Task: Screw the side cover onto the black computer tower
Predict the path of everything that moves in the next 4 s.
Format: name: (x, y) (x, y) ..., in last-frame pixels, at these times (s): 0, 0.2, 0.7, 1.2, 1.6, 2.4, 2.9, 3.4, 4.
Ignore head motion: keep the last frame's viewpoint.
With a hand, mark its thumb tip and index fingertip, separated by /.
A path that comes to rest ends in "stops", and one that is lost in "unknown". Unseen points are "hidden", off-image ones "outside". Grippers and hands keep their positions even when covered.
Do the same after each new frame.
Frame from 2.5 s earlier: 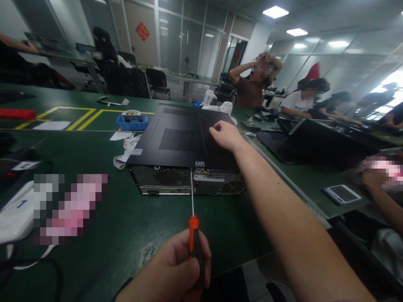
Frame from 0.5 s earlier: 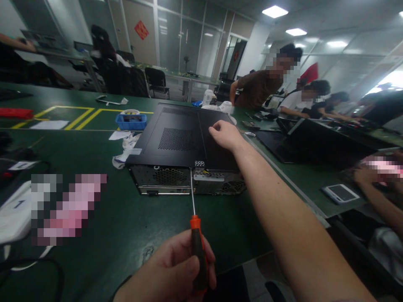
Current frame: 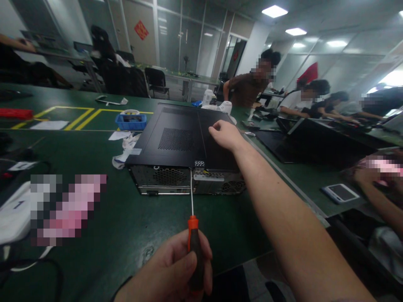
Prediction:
left hand: (194, 257)/(208, 258) (195, 255)/(213, 258) (194, 252)/(201, 259) (195, 257)/(208, 259) (197, 258)/(203, 260) (193, 261)/(200, 262) (191, 255)/(208, 255) (197, 260)/(204, 258) (195, 263)/(204, 257)

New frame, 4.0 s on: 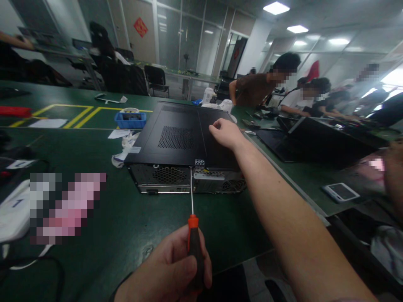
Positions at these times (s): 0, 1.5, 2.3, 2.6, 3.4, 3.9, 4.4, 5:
left hand: (195, 263)/(204, 256) (197, 258)/(204, 257) (196, 274)/(200, 268) (193, 257)/(206, 260) (198, 260)/(206, 255) (195, 266)/(204, 260) (199, 263)/(213, 256) (195, 254)/(210, 258)

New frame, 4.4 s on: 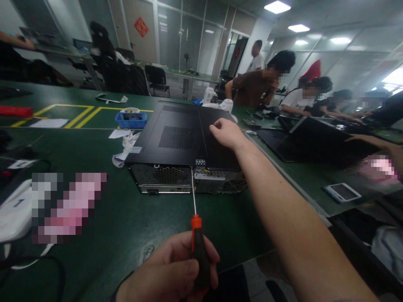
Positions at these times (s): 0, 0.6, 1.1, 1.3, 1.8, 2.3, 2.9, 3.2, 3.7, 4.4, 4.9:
left hand: (199, 264)/(214, 257) (196, 255)/(210, 258) (200, 262)/(205, 258) (201, 261)/(212, 260) (195, 278)/(206, 264) (194, 277)/(206, 264) (200, 274)/(209, 264) (199, 266)/(203, 261) (201, 265)/(213, 261) (201, 271)/(215, 260) (200, 279)/(202, 263)

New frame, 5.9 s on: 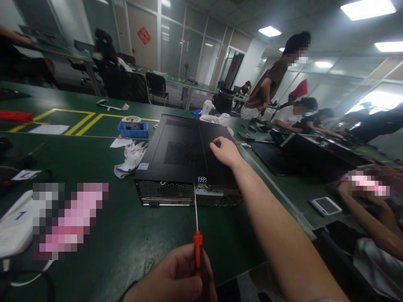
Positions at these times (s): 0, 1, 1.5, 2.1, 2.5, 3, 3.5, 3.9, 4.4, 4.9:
left hand: (201, 286)/(209, 276) (201, 278)/(211, 274) (200, 282)/(209, 275) (196, 274)/(208, 269) (199, 281)/(209, 272) (199, 283)/(203, 275) (197, 282)/(203, 271) (198, 282)/(212, 273) (198, 275)/(208, 268) (195, 284)/(199, 273)

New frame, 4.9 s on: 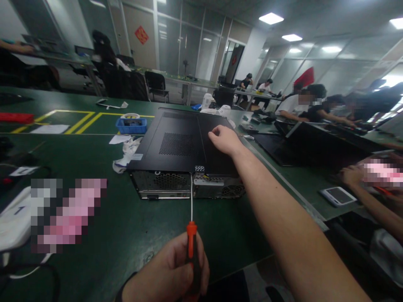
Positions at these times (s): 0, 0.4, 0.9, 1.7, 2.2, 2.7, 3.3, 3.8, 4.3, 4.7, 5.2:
orange and black screwdriver: (191, 232) (194, 233) (194, 233) (194, 233) (194, 233) (198, 232) (202, 242) (206, 232) (279, 194) (275, 173) (272, 171)
left hand: (191, 275)/(197, 265) (193, 267)/(206, 266) (192, 269)/(206, 262) (202, 288)/(198, 264) (198, 255)/(204, 258) (207, 250)/(212, 250) (211, 240)/(215, 257) (192, 226)/(187, 237) (138, 171)/(123, 164) (144, 154)/(142, 148) unknown
right hand: (210, 133)/(212, 134) (210, 132)/(212, 134) (210, 132)/(212, 134) (210, 132)/(212, 134) (213, 129)/(212, 133) (206, 268)/(209, 217) (189, 270)/(196, 230) (206, 261)/(200, 239) (267, 193)/(264, 187) (263, 164)/(264, 178) (257, 163)/(261, 174)

